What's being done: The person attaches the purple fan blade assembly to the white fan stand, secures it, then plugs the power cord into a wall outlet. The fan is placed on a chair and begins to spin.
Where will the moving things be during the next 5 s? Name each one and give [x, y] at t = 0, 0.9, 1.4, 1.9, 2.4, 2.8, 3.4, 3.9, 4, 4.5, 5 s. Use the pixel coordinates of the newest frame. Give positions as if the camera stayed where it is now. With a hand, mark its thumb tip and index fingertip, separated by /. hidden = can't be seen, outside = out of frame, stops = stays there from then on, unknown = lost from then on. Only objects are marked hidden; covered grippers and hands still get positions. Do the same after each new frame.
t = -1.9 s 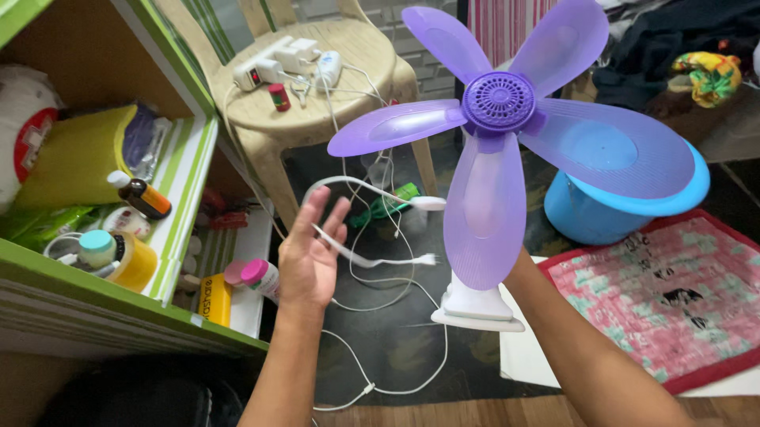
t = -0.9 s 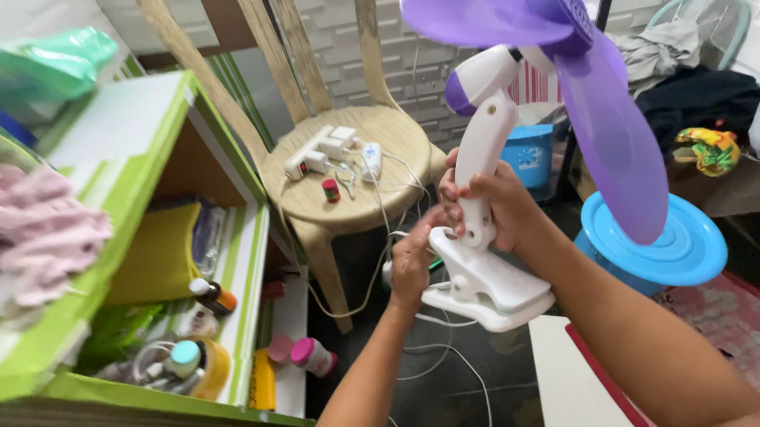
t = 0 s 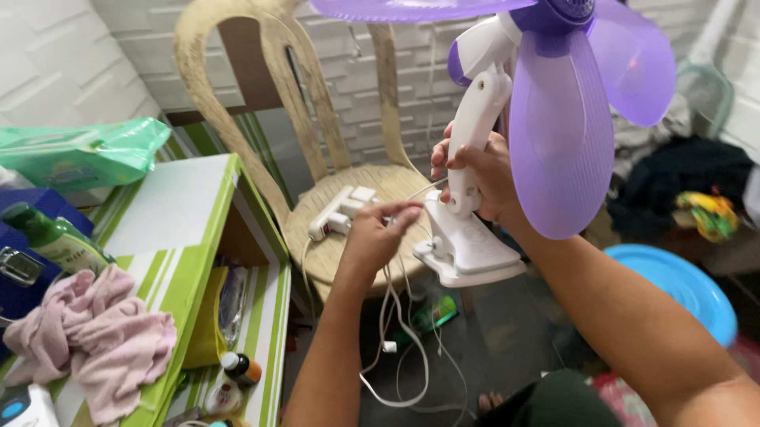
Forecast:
purple and white clip fan: [517, 101] outside outside outside outside outside outside outside outside outside outside
white fan power cord with switch and plug: [392, 279] [262, 21] outside outside outside outside outside outside outside outside outside
left hand: [416, 209]/[420, 210] [248, 17]/[264, 15] outside outside outside outside outside outside outside outside outside
right hand: [453, 163]/[448, 133] outside outside outside outside outside outside outside outside outside outside

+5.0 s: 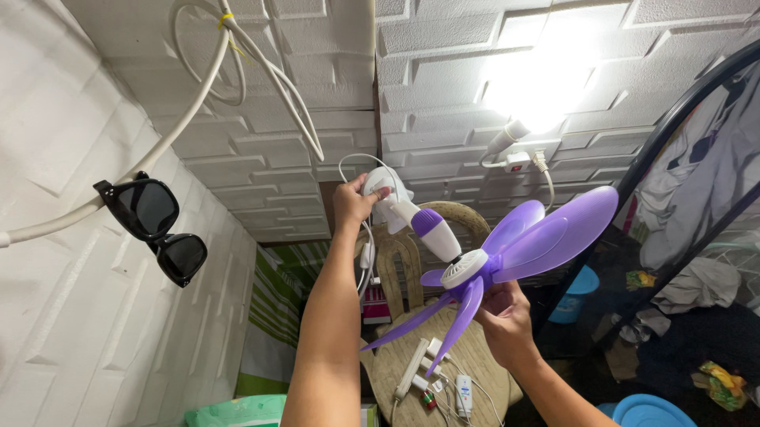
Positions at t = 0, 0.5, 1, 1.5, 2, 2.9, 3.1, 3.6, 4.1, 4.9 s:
purple and white clip fan: [465, 263] [455, 277] [445, 282] [452, 280] [455, 272] [453, 282] [453, 283] [452, 284] [451, 281] [441, 256]
left hand: [390, 189]/[369, 174] [386, 204]/[367, 186] [386, 203]/[355, 187] [386, 205]/[355, 188] [384, 200]/[356, 189] [383, 200]/[351, 189] [383, 200]/[353, 189] [378, 205]/[371, 197] [379, 208]/[369, 204] [379, 208]/[371, 204]
right hand: [465, 304]/[476, 275] [452, 312]/[465, 283] [449, 314]/[456, 299] [456, 309]/[461, 297] [460, 301]/[466, 283] [459, 309]/[482, 264] [461, 311]/[483, 268] [463, 322]/[485, 292] [454, 320]/[477, 281] [449, 279]/[465, 238]

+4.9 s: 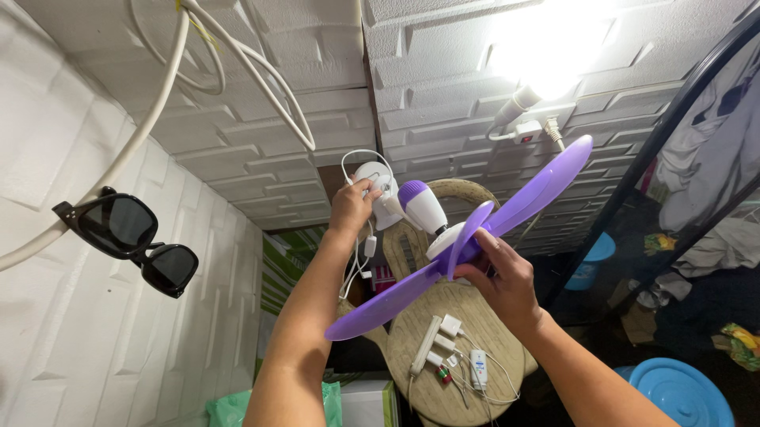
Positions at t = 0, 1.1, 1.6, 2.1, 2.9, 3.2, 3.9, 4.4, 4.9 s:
purple and white clip fan: [449, 241] [444, 239] [428, 246] stops
white fan power cord with switch and plug: [369, 246] [330, 280] [389, 354] [453, 369] outside outside outside outside outside
left hand: [381, 192]/[372, 187] [331, 275]/[325, 256] [372, 325]/[367, 309] [442, 349]/[437, 337] [426, 425]/outside [418, 426]/[423, 425] outside outside outside
right hand: [458, 271]/[474, 227] [474, 284]/[486, 233] [494, 363]/[510, 362] [478, 418]/[463, 367] outside outside/[516, 405] outside outside outside

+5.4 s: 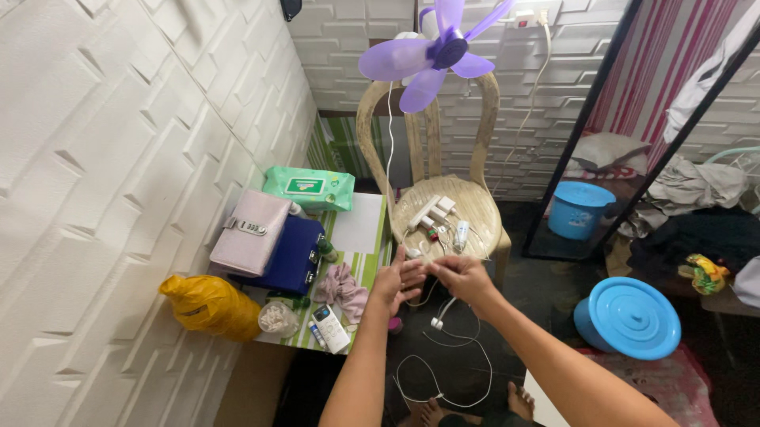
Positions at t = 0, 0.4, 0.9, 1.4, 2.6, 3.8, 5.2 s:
white fan power cord with switch and plug: [416, 259] [441, 253] [453, 259] [426, 228] outside [512, 16] [426, 67]
left hand: [402, 249]/[418, 260] [432, 245]/[437, 243] [413, 243]/[417, 235] [367, 219]/[380, 200] [574, 9]/outside [413, 7]/[430, 45] [354, 39]/[335, 28]
right hand: [435, 267]/[428, 268] [469, 286]/[464, 288] [572, 280]/[562, 285] [600, 234]/[606, 251] outside outside [480, 64]/[457, 63]

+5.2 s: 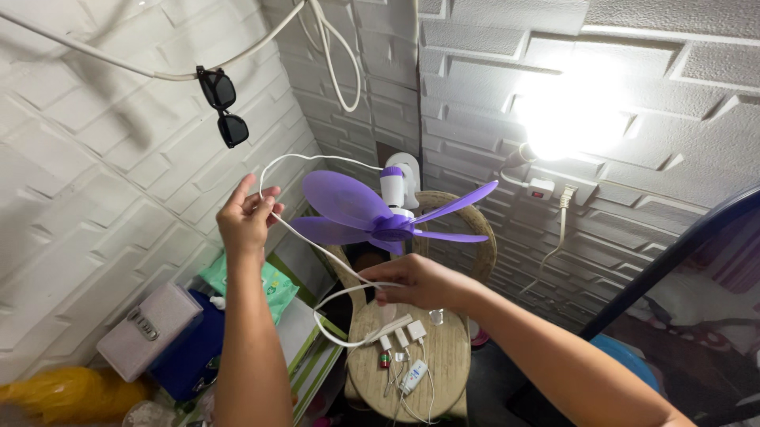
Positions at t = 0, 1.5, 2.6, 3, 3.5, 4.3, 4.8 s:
white fan power cord with switch and plug: [332, 263] [337, 323] outside outside outside outside [367, 385]
left hand: [271, 202]/[259, 182] [319, 323]/[335, 339] outside outside outside [359, 383]/[364, 368] [388, 349]/[392, 336]
right hand: [378, 297]/[361, 278] [336, 351]/[330, 343] outside outside outside [432, 397]/[430, 399] [418, 367]/[422, 369]

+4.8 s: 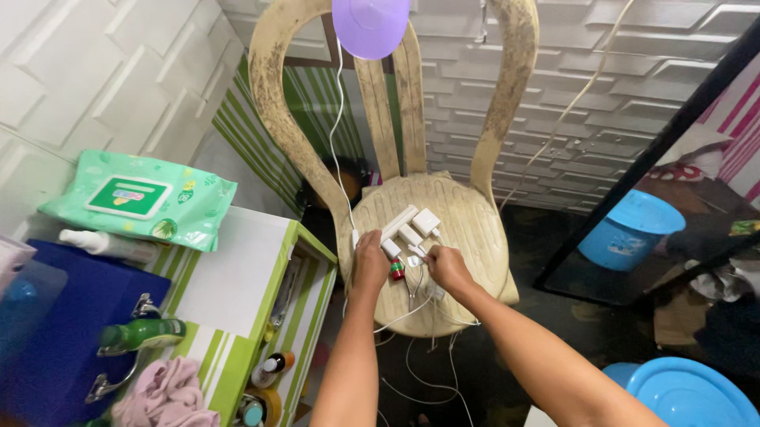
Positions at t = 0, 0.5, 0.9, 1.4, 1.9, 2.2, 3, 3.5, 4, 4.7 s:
white fan power cord with switch and plug: [362, 302] [348, 278] [349, 274] stops
left hand: [376, 249]/[378, 231] [386, 233]/[385, 225] [386, 233]/[386, 224] stops
right hand: [423, 257]/[429, 259] [418, 257]/[418, 256] [412, 254]/[414, 252] [410, 254]/[411, 253] [408, 251]/[412, 254] [410, 253]/[414, 258] [413, 255]/[415, 257] [415, 255]/[414, 254] [413, 251]/[414, 252] [414, 250]/[416, 247]

